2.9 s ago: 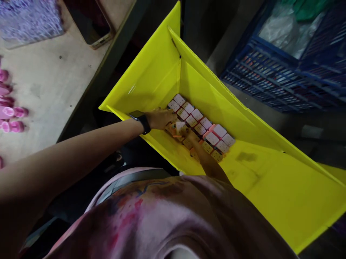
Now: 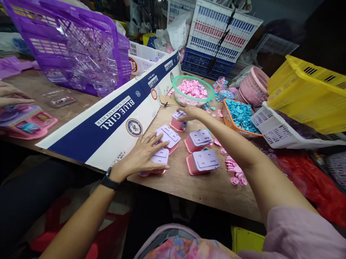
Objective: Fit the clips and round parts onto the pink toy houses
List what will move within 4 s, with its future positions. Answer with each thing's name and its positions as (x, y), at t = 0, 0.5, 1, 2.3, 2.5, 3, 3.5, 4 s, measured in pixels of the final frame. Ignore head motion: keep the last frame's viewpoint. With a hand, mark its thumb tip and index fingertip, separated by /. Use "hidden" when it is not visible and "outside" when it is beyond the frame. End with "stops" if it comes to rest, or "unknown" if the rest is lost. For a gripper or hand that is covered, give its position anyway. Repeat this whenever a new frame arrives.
pink toy house with lilac roof: (157, 161) (159, 156) (151, 166) (162, 131) stops
pink toy house with lilac roof: (168, 140) (168, 140) (165, 138) (178, 121) stops
pink toy house with lilac roof: (179, 120) (167, 115) (172, 106) (172, 106) (172, 106) (172, 106) (172, 106) (174, 103)
pink toy house with lilac roof: (199, 141) (199, 141) (199, 141) (194, 144) (191, 164) (179, 160) (155, 146) (150, 148)
pink toy house with lilac roof: (203, 162) (203, 162) (203, 162) (210, 165) (215, 167) (214, 163) (194, 139) (193, 119)
left hand: (169, 167)/(170, 142) (166, 167)/(162, 131) (151, 174)/(156, 154) (205, 150)/(195, 133) (197, 165)/(187, 147) (187, 170)/(185, 150) (169, 145)/(170, 129) (176, 116)/(176, 119)
right hand: (177, 121)/(177, 111) (175, 134)/(172, 129) (177, 138)/(172, 134) (217, 180)/(212, 172) (219, 175)/(221, 159) (220, 168)/(219, 149) (195, 146)/(196, 128) (195, 123)/(195, 111)

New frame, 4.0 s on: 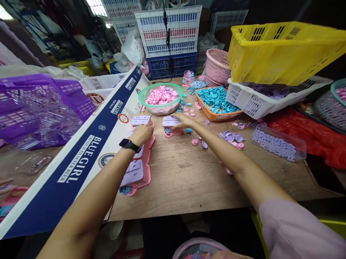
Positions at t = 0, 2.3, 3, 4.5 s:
pink toy house with lilac roof: hidden outside outside (213, 190)
left hand: (148, 133)/(152, 134) outside outside unknown

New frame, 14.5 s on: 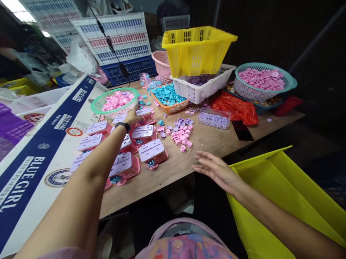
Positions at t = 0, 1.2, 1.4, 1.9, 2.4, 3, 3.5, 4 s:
pink toy house with lilac roof: (153, 153) (153, 153) (153, 153) (153, 153) (153, 153) (153, 153) (153, 153) (147, 142)
pink toy house with lilac roof: hidden hidden hidden (297, 220) (191, 171) (160, 165) (156, 162) (156, 162)
left hand: (148, 118)/(141, 111) (163, 156)/(159, 144) (145, 162)/(141, 146) (211, 181)/(206, 165) (190, 170)/(186, 161) (152, 175)/(149, 162) (118, 187)/(121, 181) (143, 149)/(143, 138)

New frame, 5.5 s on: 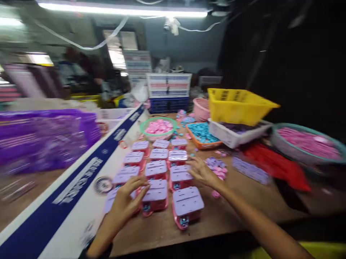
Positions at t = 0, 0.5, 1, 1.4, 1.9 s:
right hand: (189, 171)/(185, 164) (244, 157)/(240, 154) (271, 156)/(267, 155) (256, 129)/(254, 125) (247, 116)/(254, 103)

